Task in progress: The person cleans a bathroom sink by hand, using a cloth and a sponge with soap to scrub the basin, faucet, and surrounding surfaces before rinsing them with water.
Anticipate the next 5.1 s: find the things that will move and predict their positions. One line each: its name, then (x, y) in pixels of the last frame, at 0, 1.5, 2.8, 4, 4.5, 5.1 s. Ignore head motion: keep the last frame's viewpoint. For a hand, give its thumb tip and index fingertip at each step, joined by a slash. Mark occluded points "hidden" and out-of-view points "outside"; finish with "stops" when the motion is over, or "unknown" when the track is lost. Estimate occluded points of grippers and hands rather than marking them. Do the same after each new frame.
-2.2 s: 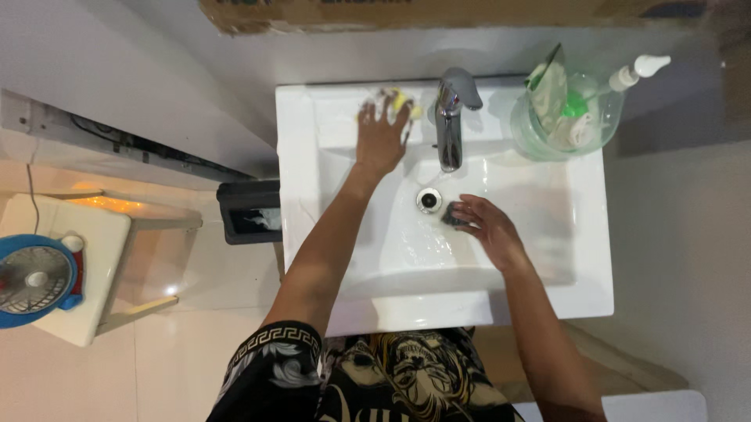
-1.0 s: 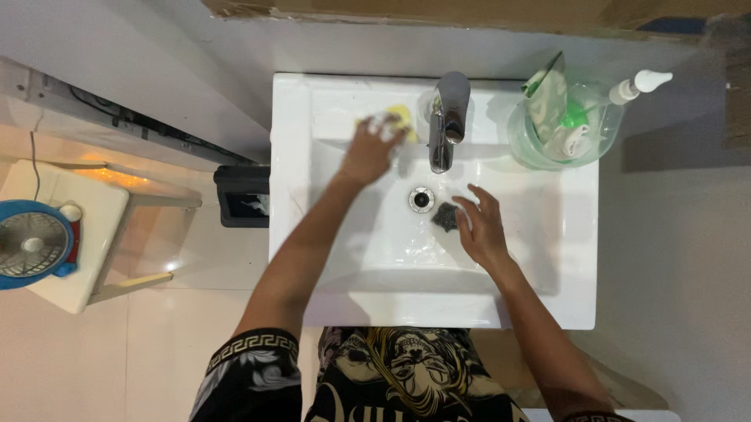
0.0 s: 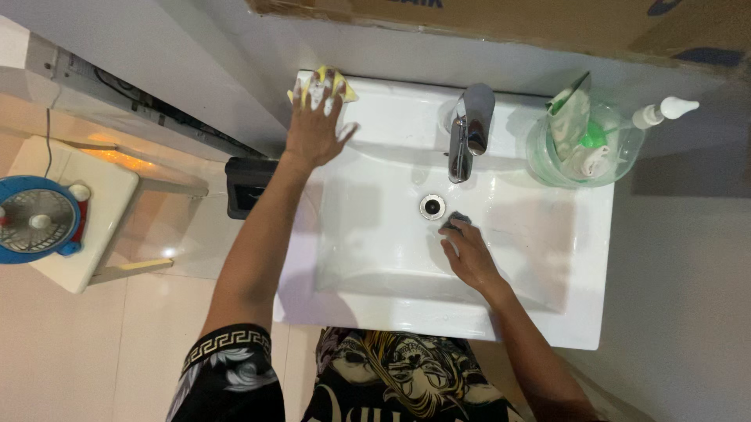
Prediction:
yellow sponge cloth: (323, 88) (417, 112) (385, 155) (342, 198) (331, 235) (333, 253)
steel wool scrubber: (458, 222) (441, 220) stops
left hand: (358, 123)/(342, 81) (436, 149)/(431, 117) (320, 162)/(322, 147) (322, 201)/(315, 170) (320, 195)/(312, 166) (321, 195)/(317, 168)
right hand: (444, 244)/(442, 232) (463, 248)/(461, 233) (388, 176)/(388, 148) (335, 203)/(345, 184) (332, 245)/(328, 232) (326, 262)/(332, 249)

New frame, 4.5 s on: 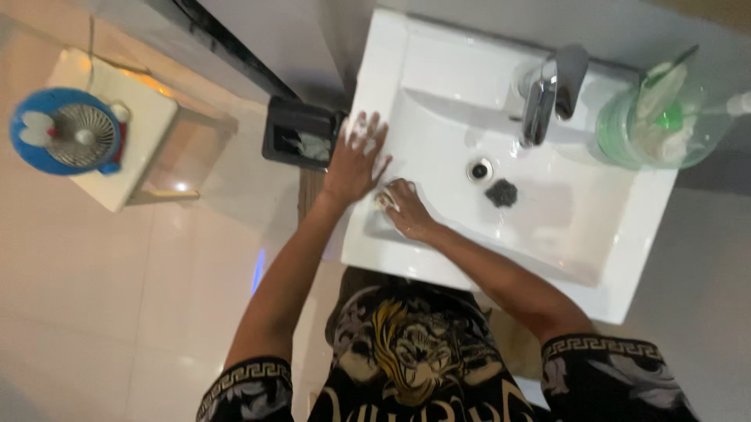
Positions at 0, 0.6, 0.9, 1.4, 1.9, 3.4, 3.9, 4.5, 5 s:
yellow sponge cloth: (385, 199) (388, 218) (447, 223) (490, 233) (529, 246) (541, 170) (502, 151) (457, 128) (430, 117)
left hand: (389, 157)/(384, 124) (389, 157)/(388, 126) (394, 156)/(393, 131) (397, 158)/(395, 135) (391, 162)/(391, 139) (387, 168)/(396, 142) (392, 173)/(398, 144) stops
right hand: (386, 210)/(381, 196) (382, 227)/(384, 213) (438, 227)/(445, 212) (484, 241)/(476, 226) (517, 252)/(523, 249) (523, 190)/(532, 168) (564, 117)/(569, 140) (484, 115)/(494, 133) (421, 113)/(434, 110)

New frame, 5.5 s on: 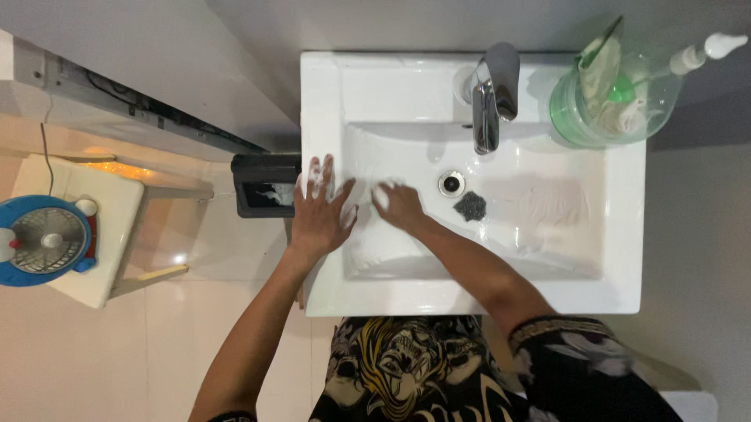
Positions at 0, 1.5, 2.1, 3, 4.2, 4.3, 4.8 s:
yellow sponge cloth: (381, 196) (477, 217) (452, 199) (463, 198) (520, 256) (546, 249) (588, 154)
steel wool scrubber: (471, 206) hidden hidden (417, 220) (425, 216) stops
left hand: (355, 209)/(350, 181) (444, 210)/(453, 203) (413, 208)/(402, 203) (403, 243)/(417, 219) (414, 252)/(401, 230) stops
right hand: (375, 190)/(383, 177) (472, 230)/(471, 209) (447, 204)/(453, 189) (465, 207)/(461, 192) (507, 258)/(514, 249) (534, 248)/(544, 245) (573, 159)/(591, 151)

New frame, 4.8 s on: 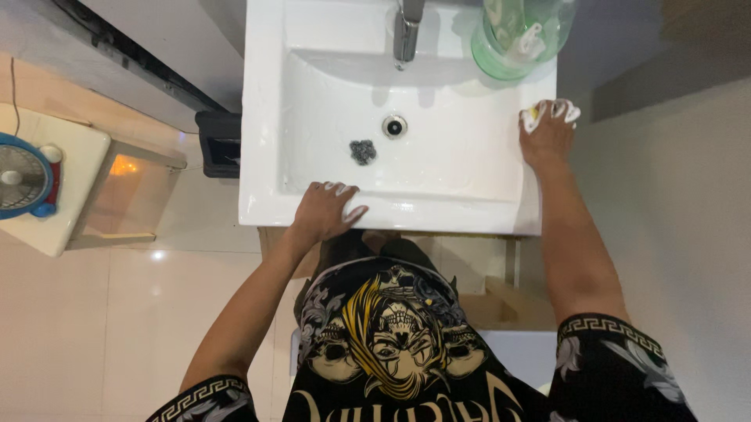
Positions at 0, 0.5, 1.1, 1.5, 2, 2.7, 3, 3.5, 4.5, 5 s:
yellow sponge cloth: (537, 115) (376, 170) (375, 21) (392, 6) (322, 24) (405, 98) (419, 117) (410, 144) (385, 149) (385, 149)
steel wool scrubber: (363, 151) (363, 151) (363, 151) (354, 124) (362, 142) (424, 113) (432, 128) (444, 147) (383, 14) (377, 4)
left hand: (365, 209)/(353, 187) (384, 177)/(378, 157) (379, 22)/(360, 1) (400, 33)/(403, 2) (324, 30)/outside (410, 124)/(414, 84) (433, 140)/(431, 113) (414, 159)/(411, 132) (388, 82)/(392, 48) (384, 82)/(393, 45)
right hand: (523, 120)/(541, 112) (414, 124)/(411, 126) (397, 146)/(396, 139) (359, 172)/(357, 149) (371, 188)/(361, 162) (428, 123)/(427, 114) (441, 105)/(426, 111) (438, 132)/(450, 142) (430, 97)/(433, 56) (416, 108)/(426, 63)

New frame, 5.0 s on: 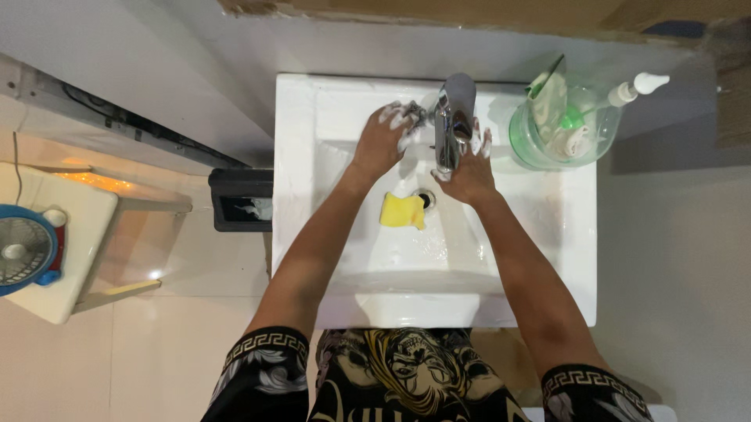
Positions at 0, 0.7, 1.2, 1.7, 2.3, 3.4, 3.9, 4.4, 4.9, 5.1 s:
steel wool scrubber: (413, 115) (426, 132) (411, 114) (420, 117) (429, 125) (424, 109) (421, 104) (425, 100) (437, 87) (424, 96)
left hand: (403, 150)/(412, 120) (411, 158)/(425, 139) (404, 144)/(411, 118) (410, 150)/(417, 123) (426, 159)/(428, 137) (411, 139)/(424, 112) (417, 130)/(426, 109) (421, 125)/(425, 109) (426, 111)/(437, 95) (405, 115)/(422, 101)
right hand: (433, 174)/(442, 134) (430, 179)/(443, 137) (429, 182)/(447, 133) (429, 183)/(446, 131) (449, 163)/(451, 138) (446, 166)/(458, 138) (448, 168)/(456, 140) (447, 168)/(452, 140) (447, 172)/(449, 140) (446, 171)/(452, 135)

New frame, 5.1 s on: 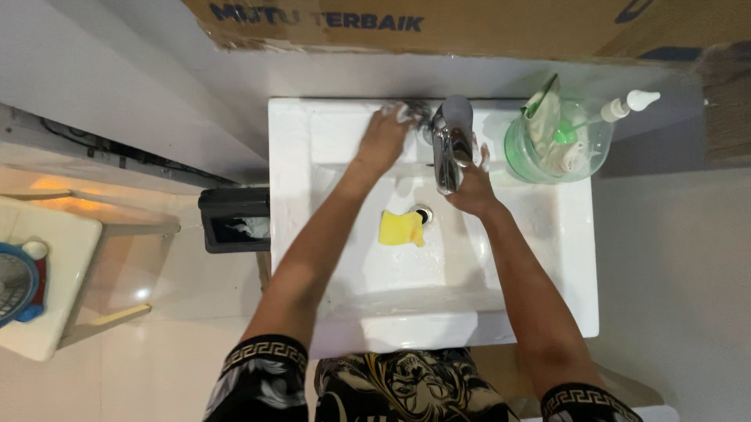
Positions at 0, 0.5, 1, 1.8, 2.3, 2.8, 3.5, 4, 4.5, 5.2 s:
steel wool scrubber: (417, 114) (419, 110) (424, 103) (407, 106) (410, 112) (417, 101) (401, 111) (406, 110) (406, 117) (405, 143)
left hand: (398, 133)/(415, 119) (412, 122)/(420, 113) (415, 121)/(424, 113) (391, 127)/(402, 115) (398, 126)/(406, 117) (413, 117)/(418, 108) (387, 126)/(397, 117) (395, 125)/(403, 115) (395, 131)/(407, 116) (393, 165)/(405, 145)
right hand: (441, 186)/(445, 151) (440, 189)/(444, 148) (441, 189)/(445, 148) (443, 188)/(448, 147) (440, 190)/(440, 153) (445, 189)/(447, 149) (445, 188)/(446, 146) (442, 190)/(443, 144) (439, 193)/(442, 154) (452, 268)/(442, 241)

